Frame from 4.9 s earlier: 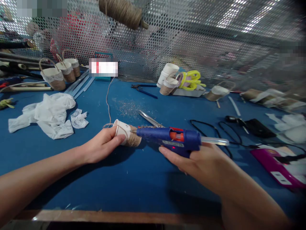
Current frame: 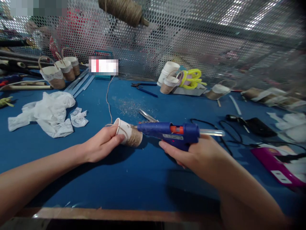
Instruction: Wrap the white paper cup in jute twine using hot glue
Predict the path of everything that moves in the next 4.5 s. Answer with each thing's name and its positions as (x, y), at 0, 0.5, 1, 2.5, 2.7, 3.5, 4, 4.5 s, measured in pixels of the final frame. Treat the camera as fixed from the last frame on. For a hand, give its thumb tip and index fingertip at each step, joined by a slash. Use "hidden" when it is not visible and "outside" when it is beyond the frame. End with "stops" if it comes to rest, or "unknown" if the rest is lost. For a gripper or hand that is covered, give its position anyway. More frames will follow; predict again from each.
twine-wrapped white paper cup: (128, 133) (127, 132) (128, 133) (133, 149) (132, 142) (134, 147) (135, 148) (133, 145)
blue hot glue gun: hidden (170, 141) hidden (166, 110) stops
jute twine strand: (109, 110) (109, 110) (109, 110) (107, 110) (107, 115) (117, 118) stops
left hand: (124, 134)/(128, 143) (124, 130)/(131, 136) (125, 134)/(127, 143) (128, 146)/(130, 154) (126, 140)/(130, 145) (127, 144)/(136, 147) (127, 146)/(133, 151) (127, 142)/(134, 146)

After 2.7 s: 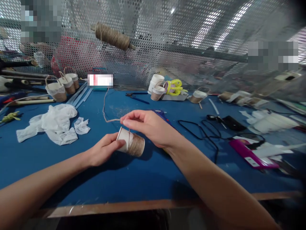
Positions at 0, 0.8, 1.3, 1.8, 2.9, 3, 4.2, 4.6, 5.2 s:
twine-wrapped white paper cup: (131, 142) (133, 146) (133, 146) (132, 144) (121, 130) (120, 130) (124, 127) (122, 127) (122, 127)
blue hot glue gun: (161, 114) (161, 114) (161, 114) (161, 114) (161, 114) (161, 114) (156, 109) (154, 104) hidden
jute twine strand: (109, 121) (117, 123) (117, 124) (116, 125) (106, 106) stops
left hand: (125, 140)/(129, 145) (127, 144)/(135, 146) (127, 145)/(133, 150) (127, 142)/(133, 145) (117, 119)/(122, 127) (118, 119)/(122, 128) (124, 121)/(125, 129) (120, 119)/(122, 129) (120, 119)/(125, 126)
right hand: (123, 123)/(123, 125) (134, 125)/(136, 128) (133, 127)/(134, 130) (133, 124)/(133, 127) (127, 143)/(128, 127) (127, 144)/(127, 129) (158, 116)/(159, 113) (147, 118)/(146, 119) unknown

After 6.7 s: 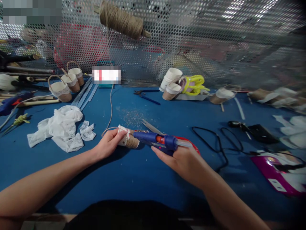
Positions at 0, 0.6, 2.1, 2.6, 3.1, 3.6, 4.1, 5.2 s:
blue hot glue gun: (157, 141) (160, 142) (157, 147) (161, 140) (162, 138) (163, 137) (164, 138) (160, 146)
left hand: (127, 130)/(133, 136) (127, 131)/(132, 137) (128, 130)/(134, 135) (127, 134)/(131, 140) (127, 135)/(129, 143) (128, 138)/(129, 146) (127, 138)/(127, 148) (128, 133)/(134, 138)
right hand: (160, 144)/(153, 149) (158, 148)/(155, 150) (157, 150)/(157, 154) (156, 146)/(159, 149) (157, 147)/(164, 156) (157, 146)/(171, 156) (159, 147)/(175, 159) (157, 154)/(160, 158)

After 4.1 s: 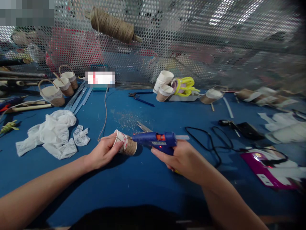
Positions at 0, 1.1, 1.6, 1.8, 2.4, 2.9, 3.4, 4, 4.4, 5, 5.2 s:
twine-wrapped white paper cup: (125, 143) (124, 141) (125, 140) (126, 140) (124, 137) (129, 154) (128, 148) stops
blue hot glue gun: (156, 141) (153, 148) (157, 138) (161, 130) (161, 113) (159, 117) stops
jute twine strand: (105, 121) (105, 121) (105, 121) (105, 121) (105, 121) (103, 125) (120, 115) (123, 114) (122, 116) (122, 116) (124, 112)
left hand: (122, 141)/(122, 151) (122, 136)/(128, 140) (121, 136)/(126, 141) (121, 139)/(123, 148) (120, 136)/(121, 146) (128, 146)/(127, 155) (125, 138)/(128, 147) (126, 142)/(130, 150) (126, 144)/(128, 153) (125, 145)/(128, 154) (126, 140)/(128, 149)
right hand: (153, 149)/(168, 161) (151, 156)/(154, 160) (151, 147)/(161, 155) (155, 140)/(157, 146) (157, 115)/(161, 121) (111, 143)/(116, 142) (132, 130)/(135, 131) (134, 130)/(139, 133) (133, 130)/(138, 135) (132, 130)/(137, 135) (135, 129)/(139, 133)

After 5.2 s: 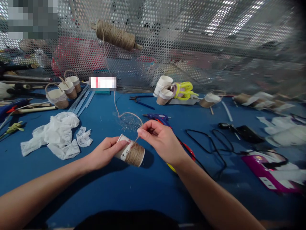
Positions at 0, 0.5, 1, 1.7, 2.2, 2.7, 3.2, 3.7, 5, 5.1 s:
twine-wrapped white paper cup: (131, 151) (132, 153) (132, 152) (130, 147) (124, 136) (122, 137) (122, 137) (124, 138) (128, 154) (128, 156)
jute twine strand: (127, 113) (125, 115) (123, 117) (121, 117) (114, 116) (114, 116) (114, 116) (114, 116) (114, 116) (110, 127)
left hand: (128, 141)/(130, 150) (128, 143)/(130, 152) (128, 146)/(126, 157) (125, 138)/(129, 146) (123, 139)/(126, 131) (123, 140)/(127, 133) (123, 141)/(127, 133) (123, 144)/(128, 136) (128, 142)/(120, 154) (127, 141)/(117, 155)
right hand: (138, 130)/(141, 133) (138, 130)/(142, 134) (134, 132)/(138, 136) (134, 128)/(133, 134) (131, 135)/(130, 126) (129, 138)/(129, 128) (129, 139)/(128, 128) (132, 142)/(132, 129) (134, 132)/(123, 135) (131, 136)/(121, 136)

